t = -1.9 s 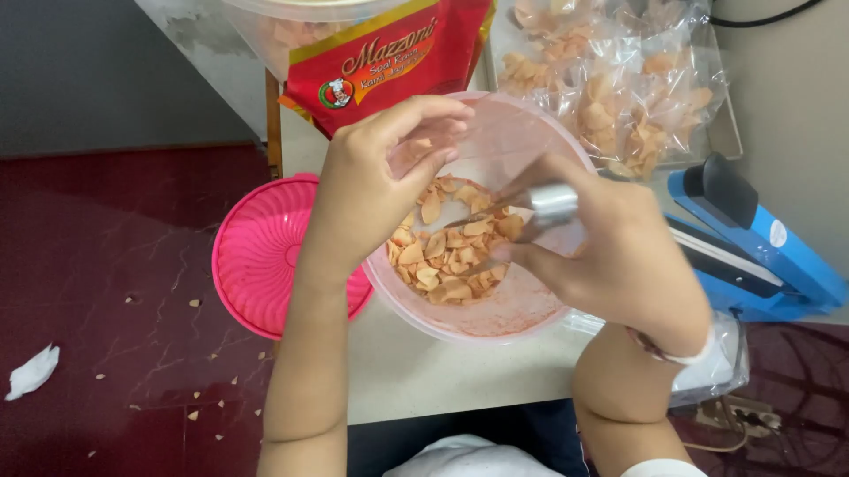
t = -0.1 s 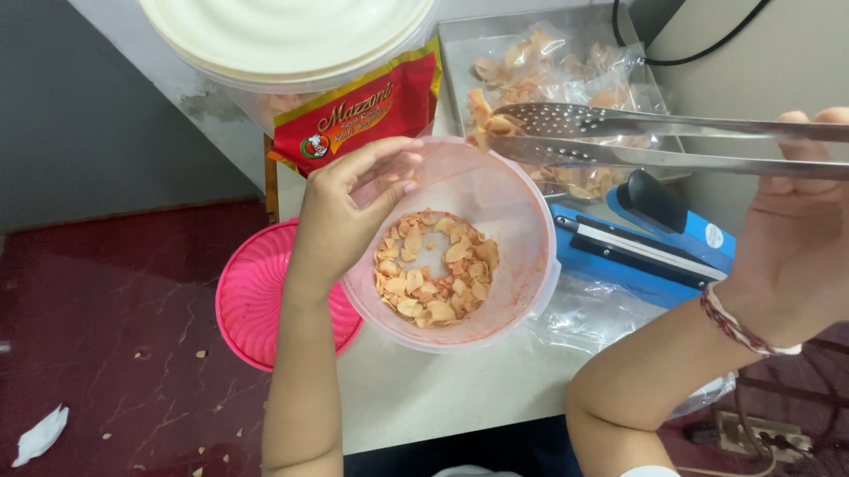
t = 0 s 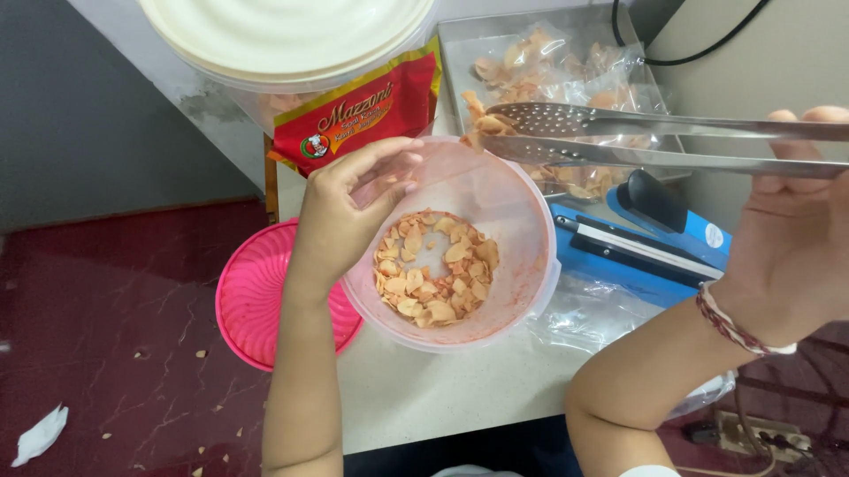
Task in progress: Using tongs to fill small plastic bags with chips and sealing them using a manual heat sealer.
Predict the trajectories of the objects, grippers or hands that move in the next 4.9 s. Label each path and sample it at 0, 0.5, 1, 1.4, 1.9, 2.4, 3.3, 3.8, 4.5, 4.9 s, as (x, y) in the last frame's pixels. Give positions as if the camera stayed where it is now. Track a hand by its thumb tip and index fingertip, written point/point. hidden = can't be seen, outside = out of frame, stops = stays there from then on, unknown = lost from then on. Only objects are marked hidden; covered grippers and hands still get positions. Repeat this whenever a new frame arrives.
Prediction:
metal tongs: (670, 142) (668, 138) (663, 187) (525, 241) (502, 201) stops
small clear plastic bag: (427, 166) (422, 169) (380, 152) (379, 158) (398, 163) (442, 210) (547, 406) (616, 329) (614, 272) (610, 270)
blue heat sealer: (643, 245) (643, 245) (643, 245) (643, 245) (643, 245) (643, 245) (643, 245) (643, 245) (699, 288) (694, 278)
left hand: (419, 185)/(419, 146) (418, 187)/(418, 144) (356, 152)/(362, 108) (352, 154)/(368, 107) (401, 167)/(396, 123) (435, 175)/(456, 151) (550, 413)/(549, 371) (623, 318)/(613, 301) (614, 259)/(610, 254) (614, 251)/(607, 250)
right hand: (846, 168)/outside outside (843, 282)/(763, 248) (519, 276)/(521, 208) (496, 187)/(508, 116) (484, 175)/(494, 170) (845, 140)/outside (782, 135)/(787, 121) (652, 173)/(657, 157) (656, 173)/(657, 169)

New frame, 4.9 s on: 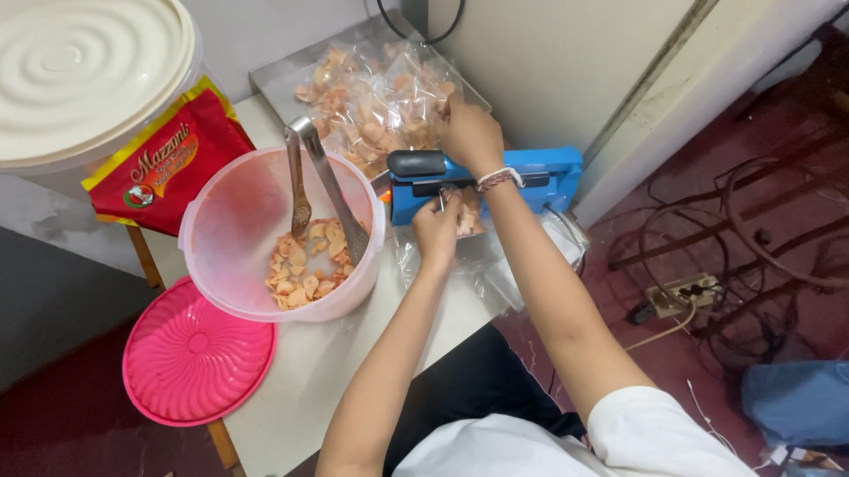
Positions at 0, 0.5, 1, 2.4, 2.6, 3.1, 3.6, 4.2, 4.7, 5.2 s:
small clear plastic bag: (463, 212) (460, 218) (457, 224) (511, 224) (492, 246) (465, 259) (481, 228) (364, 30) (420, 88) (420, 88)
left hand: (456, 196)/(455, 198) (454, 198)/(453, 203) (458, 199)/(454, 201) (502, 228)/(451, 190) (493, 227)/(488, 215) (458, 238)/(460, 234) (374, 270)/(361, 219) (256, 265)/(260, 231) (455, 287)/(465, 268) (477, 307)/(481, 305)
right hand: (444, 122)/(446, 119) (442, 117)/(457, 109) (445, 125)/(457, 116) (519, 201)/(520, 204) (499, 224)/(499, 226) (487, 239)/(492, 234) (517, 215)/(521, 215) (385, 6)/(393, 7) (532, 210)/(534, 200) (510, 315)/(523, 288)

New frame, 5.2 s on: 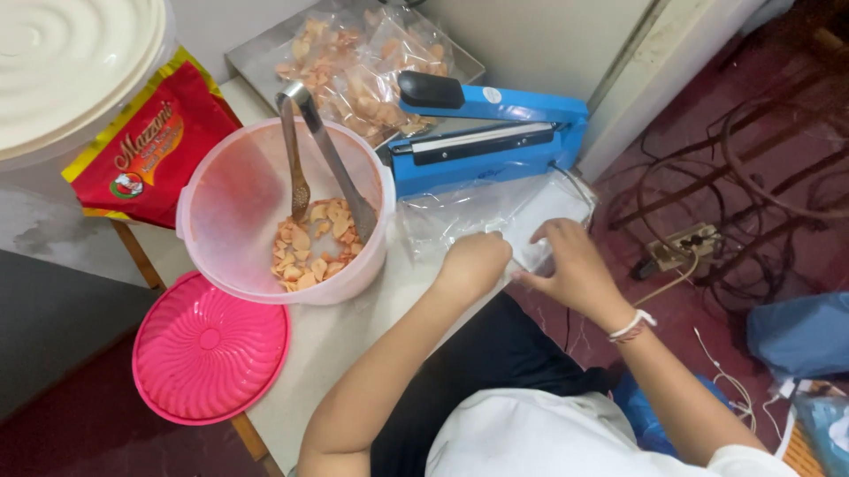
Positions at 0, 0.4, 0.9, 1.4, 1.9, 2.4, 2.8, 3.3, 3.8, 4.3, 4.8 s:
small clear plastic bag: hidden hidden hidden hidden hidden hidden hidden (498, 238) (486, 218) (446, 211) (348, 223)
thin stack of empty plastic bags: hidden hidden hidden hidden hidden hidden (542, 221) (493, 256) (476, 279) (448, 278) (400, 309)
left hand: (487, 269)/(491, 266) (487, 280)/(494, 278) (485, 287)/(489, 289) (517, 258)/(521, 256) (507, 251)/(514, 257) (505, 252)/(513, 256) (507, 255)/(512, 261) (469, 222)/(488, 214) (456, 228)/(467, 234) (399, 236)/(434, 216) (319, 248)/(345, 223)
right hand: (522, 272)/(532, 243) (523, 267)/(529, 248) (514, 275)/(524, 260) (535, 243)/(538, 249) (536, 239)/(538, 242) (533, 246)/(538, 244) (537, 243)/(540, 241) (534, 251)/(536, 235) (490, 274)/(485, 260) (454, 293)/(458, 287) (403, 342)/(393, 340)

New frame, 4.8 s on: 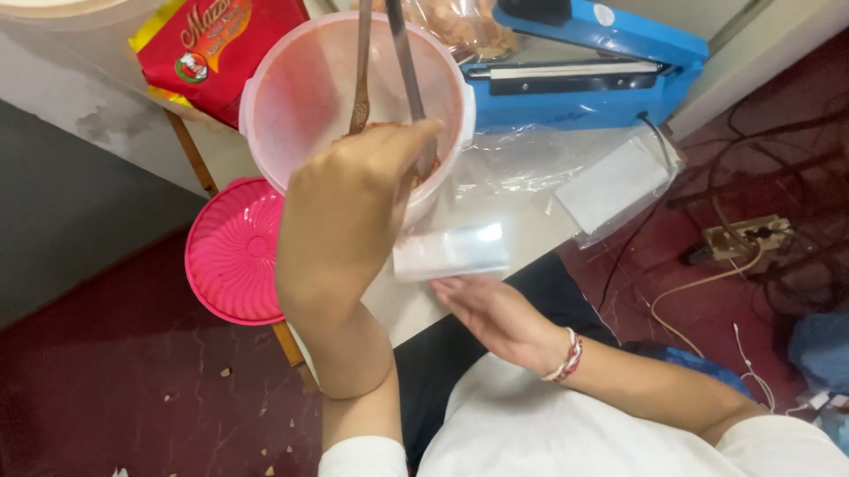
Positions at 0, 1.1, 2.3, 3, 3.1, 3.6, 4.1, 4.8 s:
small clear plastic bag: (435, 143) (376, 129) (313, 17) outside outside (333, 30) (331, 68) (335, 68)
thin stack of empty plastic bags: (451, 252) (429, 261) stops
left hand: (398, 168)/(433, 142) (356, 142)/(371, 113) (297, 6)/outside (318, 43)/(316, 36) (321, 46)/(318, 44) (327, 59)/(314, 52) (331, 76)/(309, 59) (358, 108)/(330, 8)
right hand: (455, 286)/(443, 283) (424, 275)/(415, 266) outside outside outside outside (367, 73)/(351, 47) (372, 88)/(341, 75)

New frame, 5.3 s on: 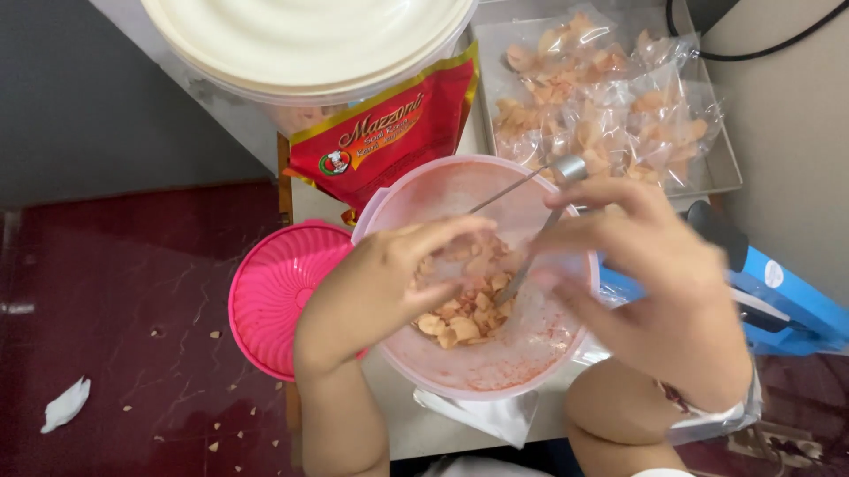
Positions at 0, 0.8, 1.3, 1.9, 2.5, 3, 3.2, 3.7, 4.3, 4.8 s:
metal tongs: (527, 219) (522, 220) (511, 228) (505, 214) (524, 207) (731, 176) (756, 196) (727, 216) (705, 286) (502, 247)
small clear plastic bag: (475, 262) (433, 235) (412, 231) (428, 215) (405, 217) (404, 235) (423, 240) (432, 240) (396, 204) (411, 211)
left hand: (469, 289)/(493, 228) (459, 254)/(462, 202) (445, 244)/(445, 197) (449, 242)/(458, 183) (433, 238)/(432, 189) (422, 267)/(426, 206) (428, 272)/(445, 218) (428, 272)/(459, 222) (426, 234)/(435, 177) (420, 243)/(443, 184)
right hand: (553, 260)/(541, 248) (525, 240)/(526, 144) (490, 250)/(507, 181) (491, 231)/(507, 189) (521, 210)/(546, 180) outside outside outside (827, 349)/(848, 318) (475, 255)/(539, 227)

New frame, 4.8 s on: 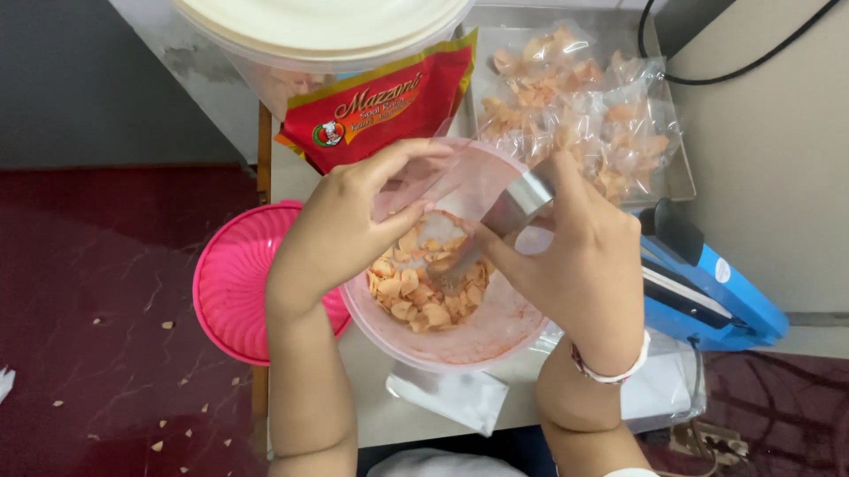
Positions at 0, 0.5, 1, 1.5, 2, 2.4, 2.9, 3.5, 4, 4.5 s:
metal tongs: (491, 232) (476, 234) (520, 215) (667, 240) (723, 222) (732, 210) (550, 252) (490, 222) (630, 230) (669, 257)
small clear plastic bag: (418, 179) (419, 182) (418, 181) (416, 193) (431, 196) (426, 193) (413, 160) (411, 163) stops
left hand: (423, 212)/(451, 154) (422, 212)/(452, 154) (421, 213)/(449, 158) (428, 221)/(445, 171) (438, 230)/(444, 188) (429, 220)/(445, 181) (421, 194)/(436, 133) (413, 197)/(434, 133) (415, 203)/(428, 134) (418, 204)/(431, 135)
right hand: (474, 229)/(539, 201) (459, 228)/(509, 197) (503, 214)/(550, 189) (798, 235)/(837, 199) outside outside (534, 258)/(586, 207) (480, 222)/(520, 179) (677, 230)/(730, 194) (748, 281)/(776, 258)

